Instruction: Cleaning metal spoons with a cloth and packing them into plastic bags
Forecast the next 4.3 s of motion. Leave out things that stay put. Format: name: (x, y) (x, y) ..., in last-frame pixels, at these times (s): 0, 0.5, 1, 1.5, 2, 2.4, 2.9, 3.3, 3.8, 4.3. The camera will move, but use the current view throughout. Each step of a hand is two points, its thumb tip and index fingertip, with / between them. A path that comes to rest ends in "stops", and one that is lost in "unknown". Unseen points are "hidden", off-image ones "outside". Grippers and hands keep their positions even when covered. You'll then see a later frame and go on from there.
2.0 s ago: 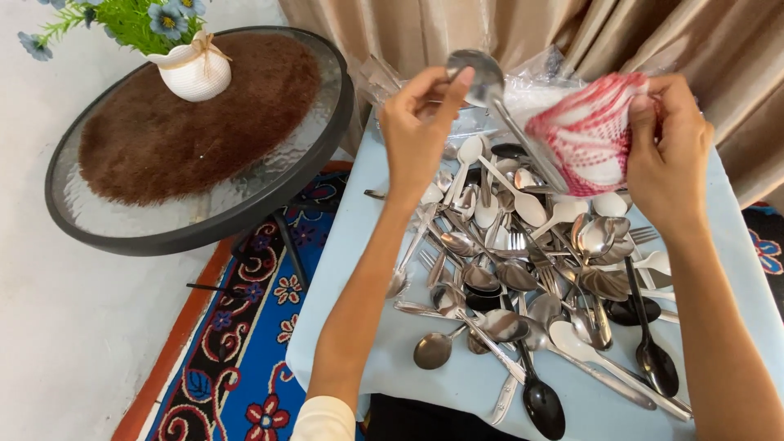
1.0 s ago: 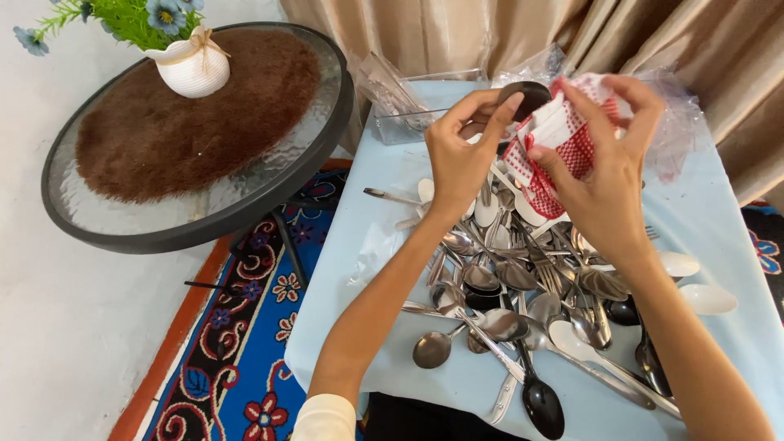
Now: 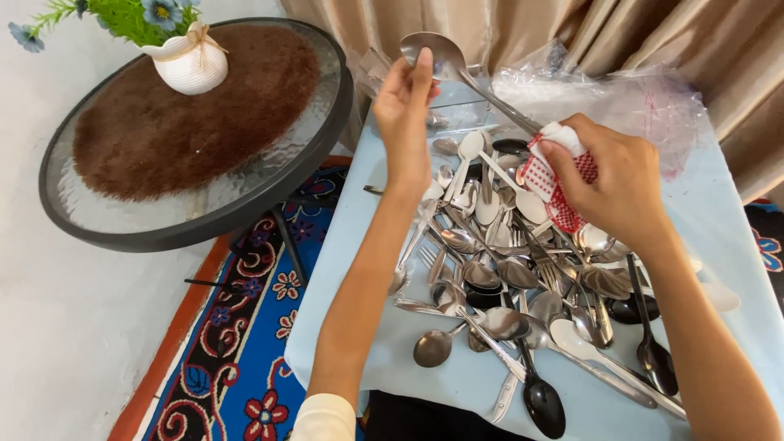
large metal spoon: (488, 97) (477, 89) (541, 129) (519, 169) (553, 136) (546, 151) (562, 132) (538, 182) (537, 192) (538, 204)
red and white checkered cloth: (557, 174) (602, 126) (562, 137) (565, 149) (615, 133) (575, 141) (641, 118) (583, 179) (548, 202) (580, 195)
left hand: (426, 61)/(429, 61) (474, 82)/(493, 114) (549, 164)/(538, 161) (525, 179)/(509, 193) (515, 144)/(505, 151) (496, 161)/(520, 158) (535, 146)/(510, 153) (522, 197)/(520, 223) (517, 218)/(516, 239) (519, 224)/(513, 244)
right hand: (545, 142)/(555, 146) (654, 84)/(625, 88) (570, 131)/(562, 117) (550, 137)/(551, 131) (616, 152)/(614, 117) (600, 162)/(575, 127) (612, 111)/(633, 83) (609, 146)/(590, 150) (545, 200)/(555, 179) (561, 185)/(578, 170)

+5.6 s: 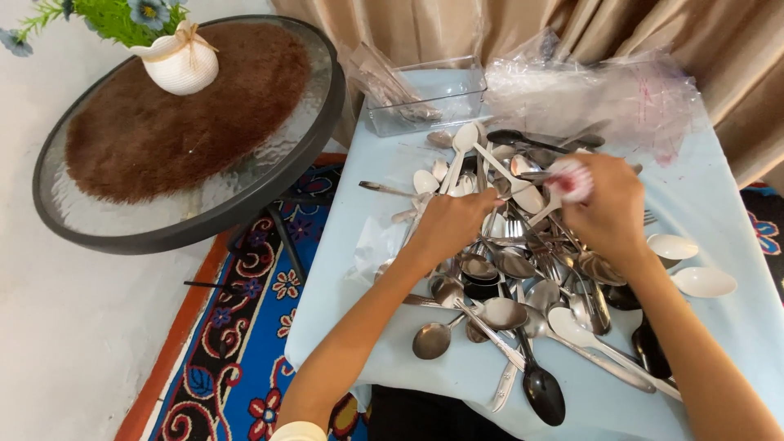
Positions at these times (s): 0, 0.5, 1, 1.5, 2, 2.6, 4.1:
large metal spoon: (521, 189) (528, 196) (532, 190) (531, 193) (536, 179) (529, 180) (531, 197)
red and white checkered cloth: (571, 180) (554, 204) (594, 174) (595, 182) (547, 207) (532, 222) (512, 187)
left hand: (483, 207)/(486, 203) (513, 221)/(515, 236) (502, 221)/(506, 204) (513, 216)/(500, 220) (518, 229)/(521, 242) (518, 209)/(527, 202) (494, 189)/(490, 176)
right hand: (573, 189)/(557, 170) (538, 187)/(547, 174) (573, 180)/(581, 155) (587, 168)/(587, 165) (532, 185)/(544, 183) (521, 195)/(528, 190) (474, 226)/(533, 200)

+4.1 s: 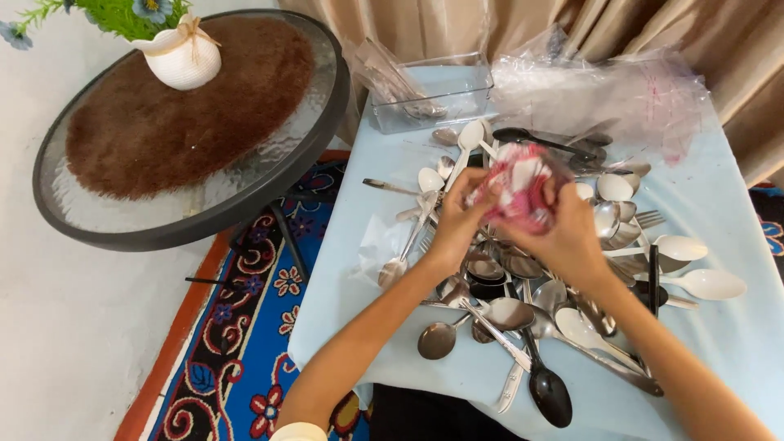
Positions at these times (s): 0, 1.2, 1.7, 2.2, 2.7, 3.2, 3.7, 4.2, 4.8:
large metal spoon: (539, 196) (511, 199) (531, 196) (518, 214) (534, 194) (527, 188) (530, 196) (541, 180) (511, 180)
red and white checkered cloth: (519, 186) (498, 153) (513, 168) (492, 194) (498, 192) (480, 178) (495, 189) (452, 163) (504, 216)
left hand: (501, 187)/(497, 174) (469, 174)/(456, 158) (491, 191)/(485, 165) (514, 215)/(492, 175) (484, 211)/(493, 176) (479, 196)/(473, 163) (465, 205)/(496, 172) (476, 165)/(436, 141) (516, 204)/(505, 178)
right hand: (480, 225)/(541, 200) (516, 211)/(526, 210) (532, 198)/(526, 235) (510, 226)/(521, 257) (550, 193)/(564, 205) (542, 187)/(563, 205) (540, 187)/(557, 208) (548, 189)/(534, 207) (523, 235)/(521, 211)

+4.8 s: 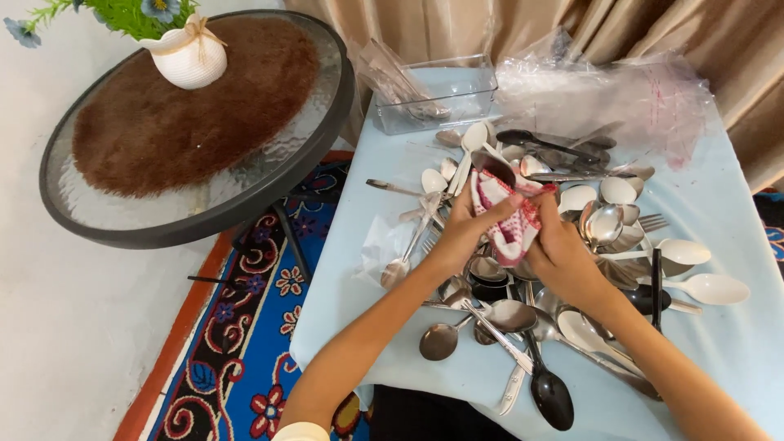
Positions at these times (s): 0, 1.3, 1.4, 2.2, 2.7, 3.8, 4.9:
large metal spoon: (514, 181) (494, 177) (494, 179) (465, 158) (504, 204) (514, 202) (532, 196)
red and white checkered cloth: (507, 218) (525, 224) (524, 226) (539, 211) (575, 171) (560, 185) (554, 205)
left hand: (520, 205)/(508, 179) (449, 153)/(463, 150) (452, 150)/(470, 150) (431, 152)/(447, 152) (505, 194)/(514, 203) (513, 204)/(509, 204) (522, 224)/(523, 216)
right hand: (526, 236)/(524, 213) (528, 213)/(523, 210) (529, 213)/(524, 208) (542, 198)/(544, 189) (587, 169)/(589, 159) (615, 170)/(563, 146) (537, 191)/(544, 164)

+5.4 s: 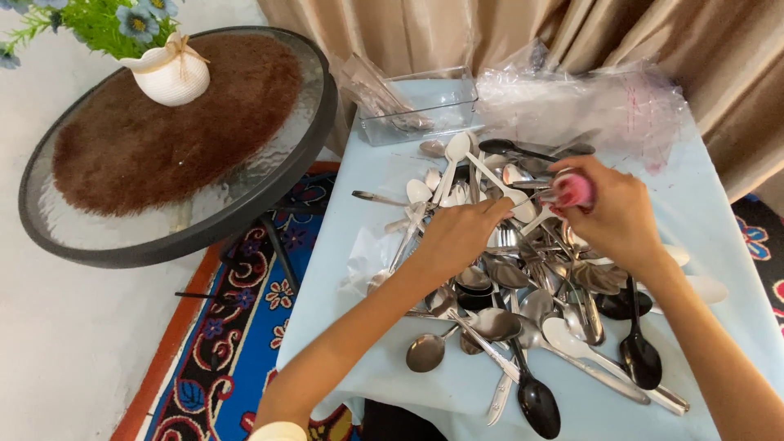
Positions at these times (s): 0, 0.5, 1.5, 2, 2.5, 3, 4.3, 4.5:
large metal spoon: (524, 202) (508, 192) (533, 144) (533, 171) (513, 172) (515, 164) (530, 159) (496, 143)
red and white checkered cloth: (571, 190) (554, 183) (561, 154) (564, 162) (546, 174) (549, 171) (534, 189) (522, 202)
left hand: (491, 217)/(500, 212) (482, 205)/(484, 205) (525, 163)/(516, 173) (532, 216)/(525, 229) (513, 141)/(524, 131) (511, 132)/(516, 118) (517, 129)/(521, 127) (475, 104)/(482, 116)
right hand: (567, 204)/(556, 170) (557, 181)/(547, 165) (550, 132)/(555, 129) (539, 144)/(552, 130) (516, 176)/(535, 146) (534, 158)/(539, 151) (521, 177)/(532, 195) (510, 198)/(530, 210)

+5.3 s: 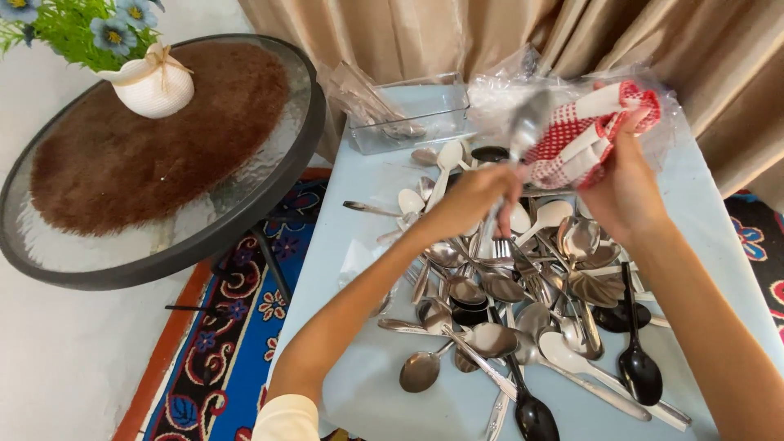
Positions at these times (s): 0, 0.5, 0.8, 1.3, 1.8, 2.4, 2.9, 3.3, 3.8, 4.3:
large metal spoon: (505, 181) (512, 174) (504, 180) (517, 168) (528, 171) (532, 183) (519, 187) (531, 194) (564, 158) (676, 110)
red and white checkered cloth: (586, 132) (571, 157) (538, 177) (581, 154) (601, 155) (574, 176) (559, 187) (566, 193) (567, 201) (500, 154)
left hand: (521, 173)/(515, 209) (504, 192)/(487, 201) (490, 189)/(490, 192) (502, 179)/(482, 181) (520, 181)/(495, 197) (551, 191)/(517, 190) (538, 168)/(535, 161) (547, 177)/(530, 183) (539, 178)/(523, 182) (481, 141)/(472, 124)
right hand: (637, 111)/(592, 87) (534, 168)/(538, 167) (547, 174)/(540, 163) (540, 172)/(541, 148) (554, 161)/(569, 143) (547, 157)/(559, 140) (547, 150)/(558, 139) (562, 147)/(576, 152) (612, 119)/(614, 128) (728, 94)/(698, 109)

